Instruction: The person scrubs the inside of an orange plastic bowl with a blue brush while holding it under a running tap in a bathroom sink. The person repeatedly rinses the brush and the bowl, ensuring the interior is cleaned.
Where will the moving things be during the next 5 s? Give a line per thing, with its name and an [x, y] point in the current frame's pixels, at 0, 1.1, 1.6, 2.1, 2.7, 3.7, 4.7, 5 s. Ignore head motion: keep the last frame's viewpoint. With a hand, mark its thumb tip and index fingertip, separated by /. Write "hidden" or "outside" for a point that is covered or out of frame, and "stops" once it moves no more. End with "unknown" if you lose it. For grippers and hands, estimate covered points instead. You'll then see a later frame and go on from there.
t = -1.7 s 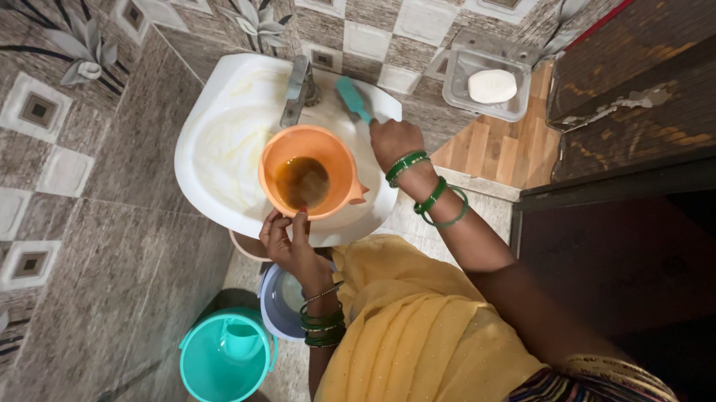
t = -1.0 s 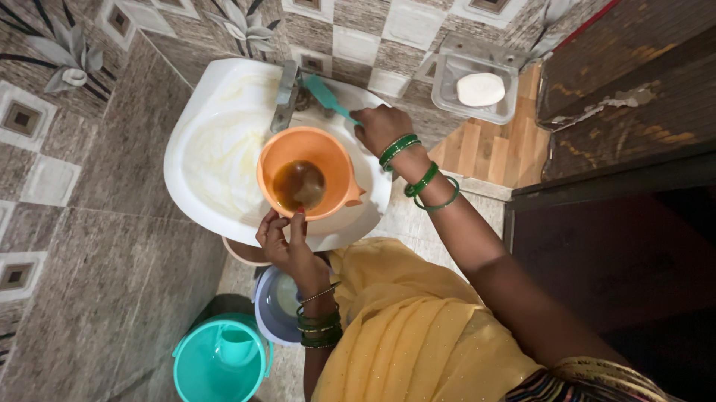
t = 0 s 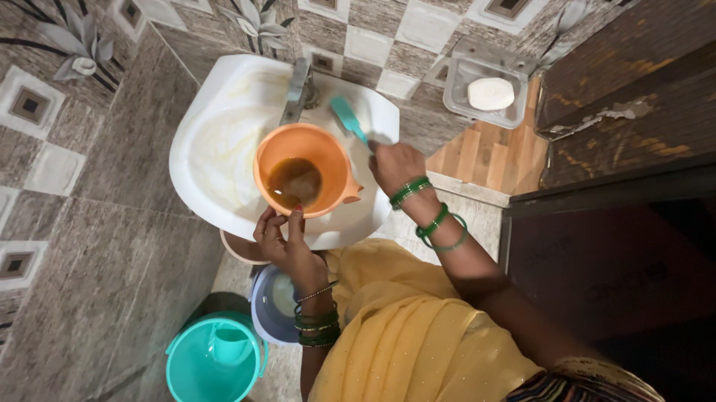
orange plastic mug: [303, 170] [297, 174] [294, 174] [299, 176] [292, 178] [270, 183] stops
teal scrub brush: [351, 122] [355, 124] [361, 126] [369, 133] [357, 131] [300, 122] [328, 123] [314, 124]
left hand: [296, 210]/[293, 217] [293, 214]/[290, 221] [290, 214]/[286, 219] [293, 215]/[291, 221] [287, 217]/[284, 226] [269, 224]/[268, 230] [271, 226]/[271, 234] [271, 226]/[270, 236]
right hand: [374, 158]/[371, 148] [376, 158]/[374, 142] [385, 160]/[382, 145] [392, 166]/[389, 151] [382, 166]/[379, 149] [335, 144]/[328, 128] [364, 147]/[359, 130] [350, 149]/[346, 133]

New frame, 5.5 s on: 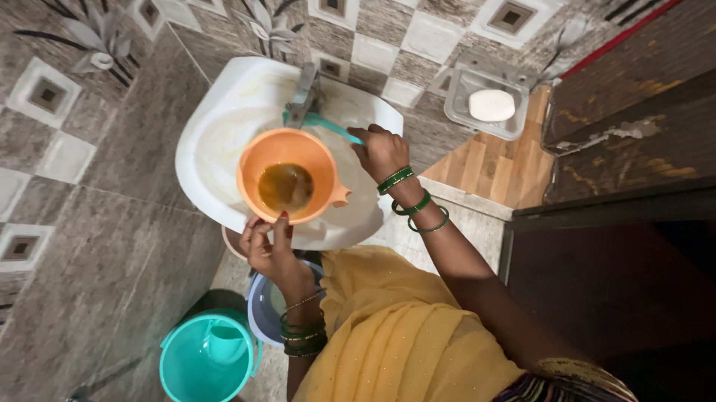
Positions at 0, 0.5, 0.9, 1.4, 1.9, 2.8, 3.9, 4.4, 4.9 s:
orange plastic mug: [288, 175] [259, 184] [228, 195] [229, 186] [228, 181] [233, 179] [204, 184] [189, 185] [184, 157]
teal scrub brush: [321, 123] [338, 162] [262, 106] [236, 86] [241, 63] [277, 69] [284, 76] [277, 69] [264, 70]
left hand: [281, 216]/[282, 226] [258, 229]/[261, 240] [237, 243]/[238, 253] [240, 233]/[242, 240] [246, 225]/[246, 234] [239, 224]/[241, 231] [210, 233]/[211, 242] [198, 230]/[196, 241] [189, 205]/[179, 210]
right hand: [355, 145]/[351, 130] [370, 178]/[363, 161] [308, 133]/[294, 115] [255, 115]/[259, 119] [242, 102]/[241, 98] [272, 110]/[269, 91] [288, 123]/[284, 110] [269, 112]/[258, 103] [273, 117]/[268, 107]

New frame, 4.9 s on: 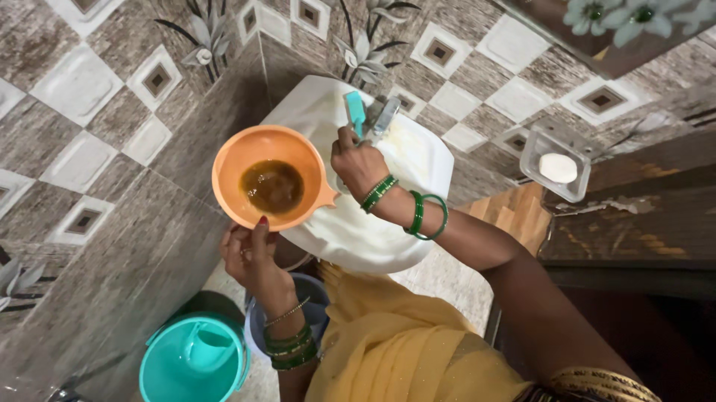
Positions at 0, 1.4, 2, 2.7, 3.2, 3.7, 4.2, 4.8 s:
orange plastic mug: [270, 178] [277, 178] [348, 195] [360, 195] [395, 195] [394, 196] [377, 208] [378, 211]
teal scrub brush: [356, 115] [357, 107] [361, 96] [358, 105] [340, 121] [306, 149] [305, 125] [333, 83]
left hand: [262, 223]/[250, 225] [263, 221]/[248, 218] [321, 222]/[312, 230] [339, 220]/[331, 229] [369, 227]/[343, 218] [366, 237]/[343, 230] [362, 238]/[355, 244] [365, 242]/[357, 247]
right hand: [351, 156]/[349, 147] [327, 135]/[315, 123] [324, 129]/[316, 116] [365, 133]/[364, 126] [351, 161]/[350, 153] [354, 194]/[338, 167] [365, 141]/[344, 127] [360, 88]/[348, 82]

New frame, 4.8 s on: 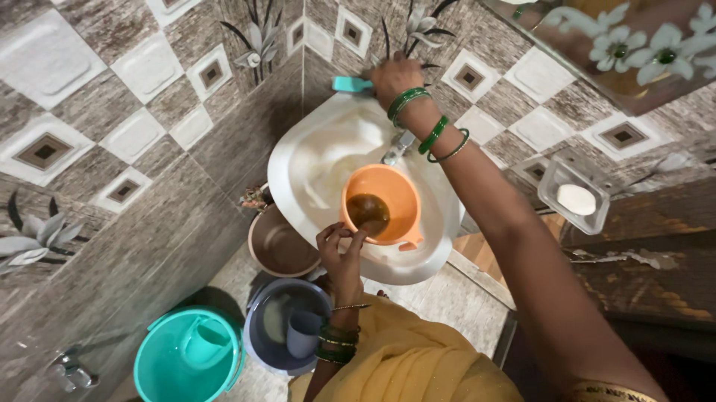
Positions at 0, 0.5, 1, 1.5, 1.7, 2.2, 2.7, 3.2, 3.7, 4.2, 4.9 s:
orange plastic mug: [380, 204] [378, 196] [374, 201] [369, 228] [379, 242] [397, 249] [385, 246] [389, 246] [379, 250] [367, 207] [369, 211]
teal scrub brush: [356, 85] [346, 87] [311, 109] [297, 149] [291, 170] [307, 167] [395, 215] [391, 218] [399, 230] [393, 238] [391, 221]
left hand: [365, 232]/[356, 236] [362, 228]/[353, 234] [358, 233]/[350, 241] [360, 269]/[354, 275] [371, 283]/[367, 291] [394, 291]/[389, 298] [385, 290]/[380, 297] [392, 289]/[388, 301] [380, 293]/[377, 302] [362, 249]/[360, 257] [366, 250]/[365, 258]
right hand: [379, 92]/[369, 85] [374, 104]/[370, 96] [352, 121]/[342, 117] [347, 143]/[325, 143] [342, 151]/[324, 154] [350, 155]/[331, 159] [402, 221]/[391, 212] [394, 222]/[385, 216] [422, 235]/[411, 224] [422, 248]/[412, 238] [397, 224]/[398, 219]

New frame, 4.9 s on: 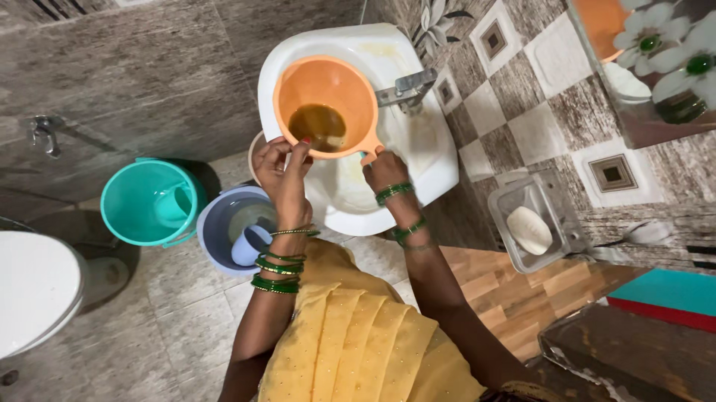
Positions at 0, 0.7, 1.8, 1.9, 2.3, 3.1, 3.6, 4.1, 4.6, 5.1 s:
orange plastic mug: [326, 107] [320, 99] [337, 83] [337, 83] [341, 77] [335, 81] [342, 88] [332, 84] [344, 98] [358, 104]
teal scrub brush: [362, 155] [377, 138] [387, 135] [383, 133] [377, 151] [402, 142] [406, 147] [399, 108] [390, 80] [414, 122]
left hand: [303, 143]/[299, 151] [296, 138]/[292, 146] [303, 109]/[294, 114] [303, 104]/[293, 111] [304, 98]/[293, 102] [298, 100]/[288, 107] [300, 103]/[292, 110] [295, 106]/[286, 116] [308, 117]/[297, 122] [322, 119]/[311, 123]
right hand: [366, 160]/[372, 158] [396, 158]/[393, 161] [390, 169]/[390, 159] [381, 156]/[384, 141] [381, 179]/[384, 167] [415, 172]/[412, 167] [400, 186]/[405, 171] [399, 153]/[400, 135] [389, 129]/[396, 110] [411, 160]/[419, 145]

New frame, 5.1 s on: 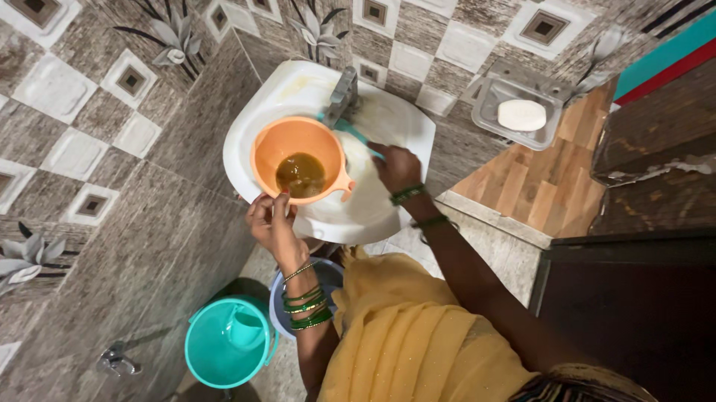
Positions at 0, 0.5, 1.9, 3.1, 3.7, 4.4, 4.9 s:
orange plastic mug: [298, 160] [311, 163] [304, 162] [312, 165] [313, 165] stops
teal scrub brush: [350, 131] [378, 135] [379, 158] [371, 159] [362, 142] [368, 134] [367, 137]
left hand: [283, 194]/[278, 204] [297, 197]/[292, 205] [286, 195]/[280, 204] [292, 194]/[285, 202] [292, 193]/[285, 201] [294, 192]/[288, 201] [298, 191]/[290, 200]
right hand: [373, 158]/[370, 142] [407, 166]/[403, 150] [405, 173]/[404, 167] [392, 175]/[382, 169] [383, 160]/[375, 150] [394, 155]/[390, 143] [391, 156]/[387, 143]

